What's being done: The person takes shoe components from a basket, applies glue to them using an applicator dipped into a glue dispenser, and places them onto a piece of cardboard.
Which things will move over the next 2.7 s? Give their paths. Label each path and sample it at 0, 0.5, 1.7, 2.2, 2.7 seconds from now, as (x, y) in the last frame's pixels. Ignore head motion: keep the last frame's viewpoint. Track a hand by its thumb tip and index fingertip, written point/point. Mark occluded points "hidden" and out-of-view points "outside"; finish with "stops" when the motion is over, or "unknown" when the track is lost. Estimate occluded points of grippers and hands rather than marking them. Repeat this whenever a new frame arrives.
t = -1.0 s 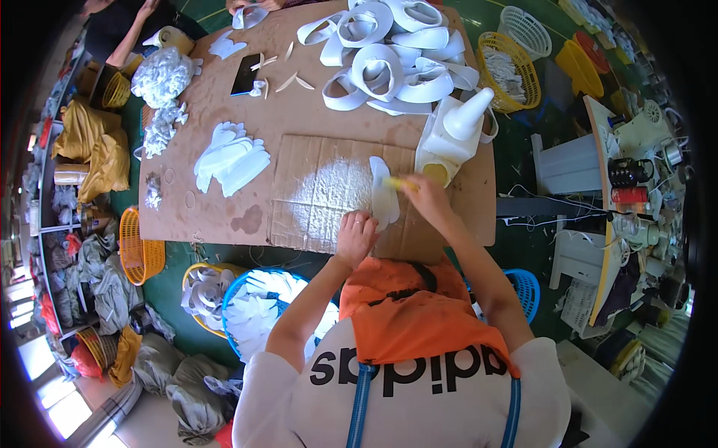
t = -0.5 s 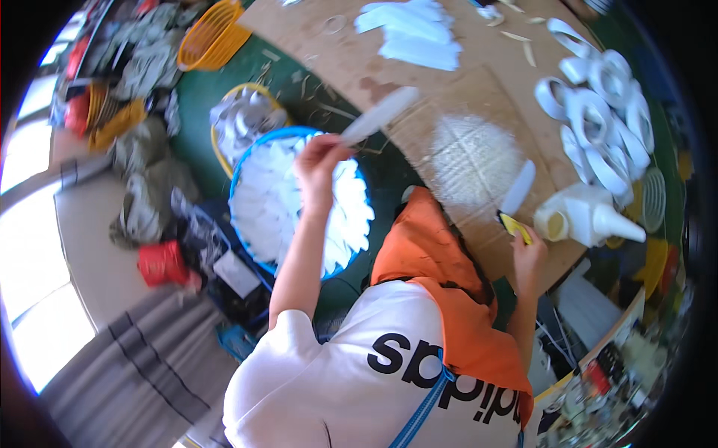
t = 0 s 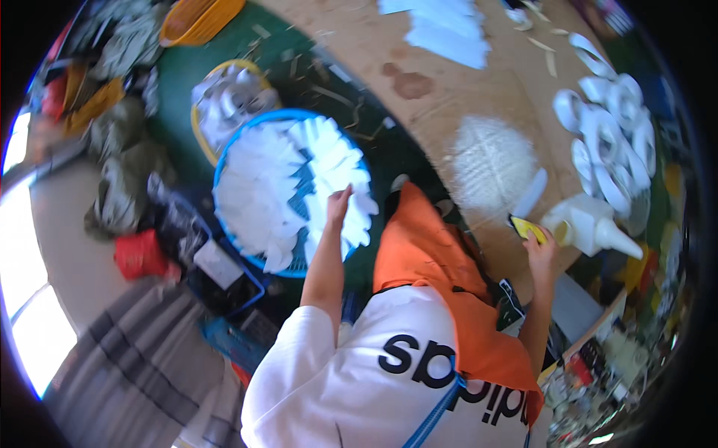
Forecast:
white oblong shoe piece: (531, 194) (528, 189) (510, 207) (508, 194) (492, 186)
yellow glue brush: (527, 230) (512, 219) (542, 229) (565, 233) (573, 246)
left hand: (349, 189)/(349, 194) (511, 173)/(526, 161) (468, 215)/(483, 212) (469, 222)/(482, 212) (461, 184)/(462, 180)
right hand: (528, 231)/(531, 225) (507, 228)/(507, 219) (534, 232)/(536, 227) (572, 233)/(565, 261) (559, 167)/(552, 183)

